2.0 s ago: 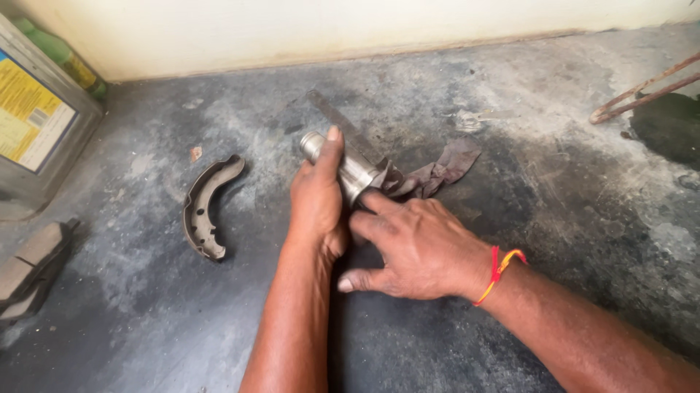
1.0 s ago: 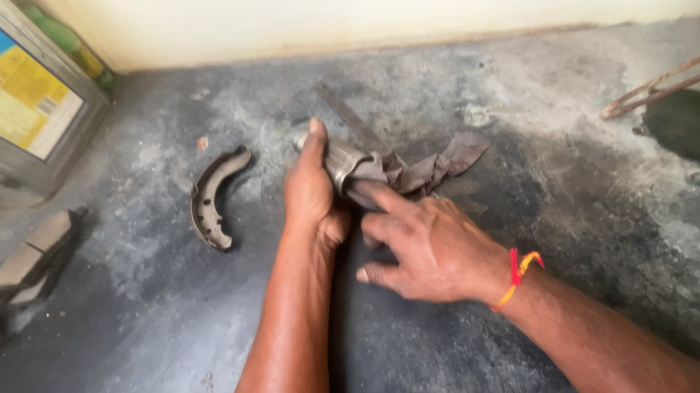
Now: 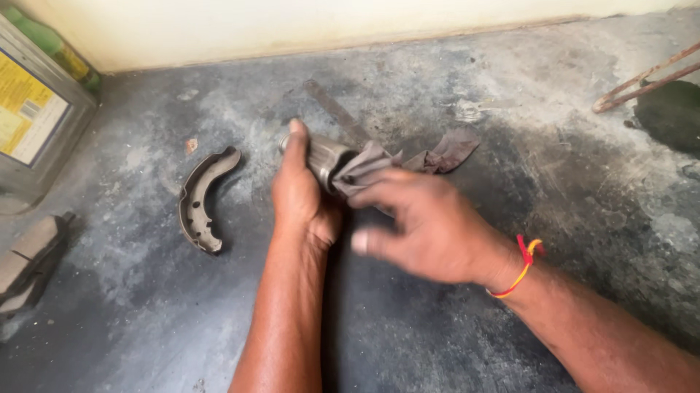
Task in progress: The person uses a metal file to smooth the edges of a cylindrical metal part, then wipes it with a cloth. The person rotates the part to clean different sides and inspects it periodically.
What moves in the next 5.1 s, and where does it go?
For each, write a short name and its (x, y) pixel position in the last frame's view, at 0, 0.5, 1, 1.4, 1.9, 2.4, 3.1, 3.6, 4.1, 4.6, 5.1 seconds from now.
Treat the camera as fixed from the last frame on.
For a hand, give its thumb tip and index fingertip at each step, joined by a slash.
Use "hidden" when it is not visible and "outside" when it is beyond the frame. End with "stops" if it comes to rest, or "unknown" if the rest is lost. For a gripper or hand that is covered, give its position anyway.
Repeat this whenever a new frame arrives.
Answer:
cylindrical steel joint housing: (325, 160) (351, 160) (338, 155) (322, 159) (333, 155) (308, 150) (308, 150) (338, 155) (327, 150) (308, 149) (310, 151)
grey-brown cloth rag: (407, 163) (414, 173) (416, 171) (416, 176) (418, 175) (407, 180) (379, 175) (414, 171) (400, 173) (386, 178) (394, 182)
left hand: (290, 125)/(323, 138) (322, 123)/(352, 132) (316, 122)/(319, 119) (285, 134)/(315, 135) (295, 126)/(341, 139) (277, 127)/(308, 130) (258, 131)/(315, 130) (313, 131)/(348, 135) (298, 143)/(339, 143) (288, 128)/(318, 135) (283, 133)/(321, 137)
right hand: (362, 242)/(361, 206) (360, 253)/(345, 248) (358, 242)/(347, 250) (360, 243)/(339, 254) (360, 241)/(343, 251) (345, 267)/(337, 264) (359, 237)/(337, 231) (354, 249)/(345, 219) (368, 244)/(337, 232) (353, 269)/(333, 261) (351, 272)/(337, 268)

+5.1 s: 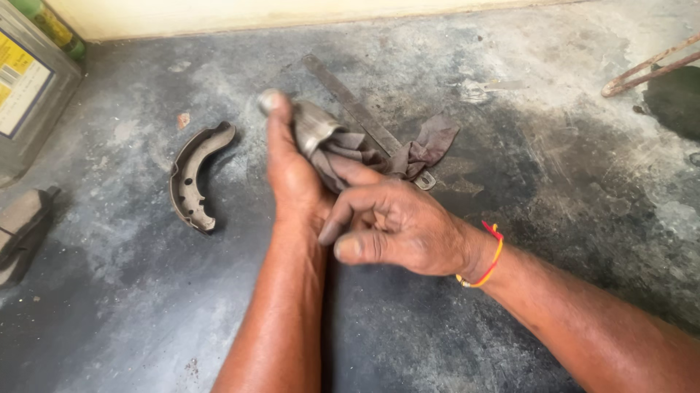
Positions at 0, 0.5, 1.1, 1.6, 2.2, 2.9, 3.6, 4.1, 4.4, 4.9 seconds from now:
cylindrical steel joint housing: (307, 123) (316, 122) (347, 123) (348, 122) (331, 123) (311, 125) (322, 138) (326, 136) (349, 138) (336, 136)
grey-brown cloth rag: (398, 155) (408, 153) (420, 147) (418, 144) (415, 143) (399, 145) (398, 143) (390, 137) (419, 140) (412, 126)
left hand: (279, 102)/(319, 109) (289, 106)/(322, 109) (321, 88)/(339, 98) (323, 104)/(348, 101) (291, 99)/(327, 97) (264, 99)/(313, 103) (272, 105)/(319, 109) (288, 111)/(335, 114) (319, 98)/(360, 114) (298, 108)/(342, 122)
right hand: (350, 249)/(335, 246) (342, 243)/(333, 244) (379, 193)/(351, 211) (353, 219)/(350, 213) (366, 226)/(355, 228) (347, 239)/(353, 214) (429, 131)/(435, 118) (404, 165)/(396, 162) (349, 245)/(333, 227) (353, 203)/(359, 192)

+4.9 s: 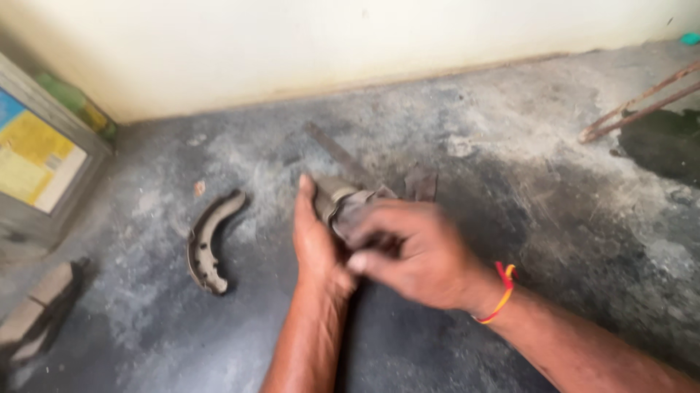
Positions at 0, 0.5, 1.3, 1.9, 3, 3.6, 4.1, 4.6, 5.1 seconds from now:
cylindrical steel joint housing: (337, 200) (325, 213) (318, 211) (317, 206) (325, 200) (310, 198) (317, 197) (325, 195) (348, 192)
grey-brown cloth rag: (400, 193) (449, 162) (432, 162) (431, 164) (431, 165) (382, 179) (382, 183) (383, 197) (379, 209)
left hand: (302, 178)/(342, 187) (287, 191)/(332, 190) (282, 206)/(324, 187) (284, 190)/(334, 174) (286, 195)/(333, 179) (275, 181)/(326, 169) (272, 180)/(322, 173) (276, 175)/(324, 171) (318, 173)/(338, 173)
right hand: (352, 264)/(358, 253) (408, 178)/(422, 146) (397, 193)/(410, 157) (394, 194)/(406, 157) (394, 196)/(406, 158) (383, 212)/(379, 190) (385, 206)/(387, 194) (402, 202)/(409, 181) (342, 300)/(351, 284)

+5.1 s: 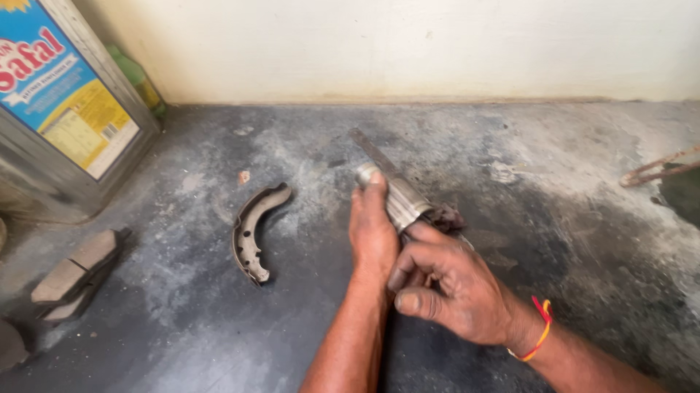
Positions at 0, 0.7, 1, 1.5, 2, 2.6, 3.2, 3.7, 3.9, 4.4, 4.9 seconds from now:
cylindrical steel joint housing: (398, 200) (382, 198) (381, 198) (402, 203) (387, 209) (376, 207) (357, 205) (368, 201) (384, 198) (372, 202) (364, 203)
left hand: (374, 178)/(387, 181) (352, 181)/(375, 191) (347, 175)/(372, 183) (362, 172)/(391, 178) (346, 177)/(386, 174) (341, 175)/(360, 176) (317, 176)/(350, 180) (333, 171)/(358, 182) (352, 163)/(367, 170) (337, 175)/(358, 182) (321, 177)/(355, 180)
right hand: (401, 304)/(399, 291) (404, 299)/(399, 295) (409, 299)/(404, 298) (414, 268)/(420, 274) (461, 248)/(415, 276) (428, 306)/(398, 308) (433, 303)/(402, 308) (422, 284)/(397, 290) (426, 284)/(405, 292) (434, 292)/(407, 300) (418, 309)/(402, 309)

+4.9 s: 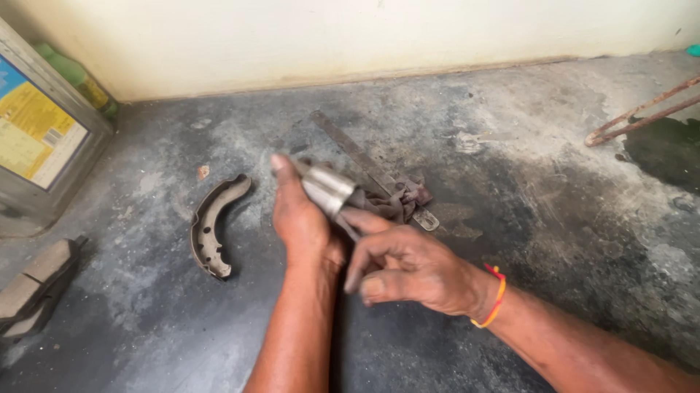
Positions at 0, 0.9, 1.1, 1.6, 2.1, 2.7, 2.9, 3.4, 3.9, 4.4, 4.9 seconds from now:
cylindrical steel joint housing: (323, 186) (340, 175) (359, 179) (348, 181) (353, 175) (365, 173) (361, 175) (312, 183) (318, 182) (334, 181) (344, 187)
grey-brown cloth rag: (394, 201) (405, 189) (402, 190) (407, 194) (399, 194) (414, 188) (410, 189) (363, 205) (393, 190) (382, 195) (405, 184)
left hand: (272, 162)/(313, 163) (309, 153)/(334, 146) (337, 156)/(349, 148) (321, 155)/(337, 145) (324, 154)/(335, 132) (326, 152)/(369, 158) (342, 152)/(370, 164) (267, 165)/(309, 162) (265, 166)/(304, 160) (304, 159)/(331, 155) (319, 163)/(345, 162)
right hand: (368, 288)/(356, 289) (423, 206)/(384, 236) (454, 181)/(401, 230) (465, 175)/(415, 233) (474, 171)/(418, 228) (396, 231)/(374, 251) (394, 222)/(373, 245) (382, 227)/(369, 216) (382, 219)/(383, 210) (405, 212)/(371, 205) (450, 197)/(379, 232)

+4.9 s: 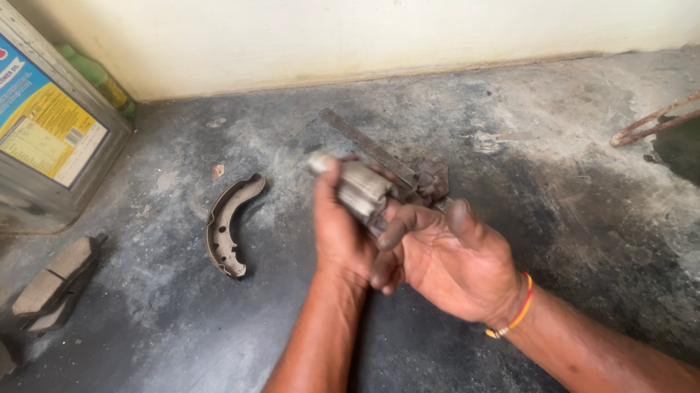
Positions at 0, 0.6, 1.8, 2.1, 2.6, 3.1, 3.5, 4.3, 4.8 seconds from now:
cylindrical steel joint housing: (357, 188) (367, 187) (362, 182) (365, 183) (350, 184) (348, 166) (351, 197) (349, 198) (329, 194)
grey-brown cloth rag: (421, 186) (424, 190) (420, 187) (423, 184) (401, 189) (406, 184) (417, 195) (414, 197) (397, 197)
left hand: (331, 164)/(358, 163) (346, 157)/(368, 157) (337, 161)/(352, 154) (334, 157)/(346, 145) (317, 165)/(336, 157) (337, 157)/(344, 147) (307, 157)/(348, 154) (306, 156)/(347, 148) (286, 162)/(316, 148)
right hand: (469, 199)/(394, 235) (461, 202)/(392, 257) (457, 196)/(405, 241) (438, 208)/(393, 242) (407, 233)/(389, 216) (372, 285)/(359, 196) (427, 220)/(413, 179) (432, 201)/(415, 168) (383, 251)/(383, 179)

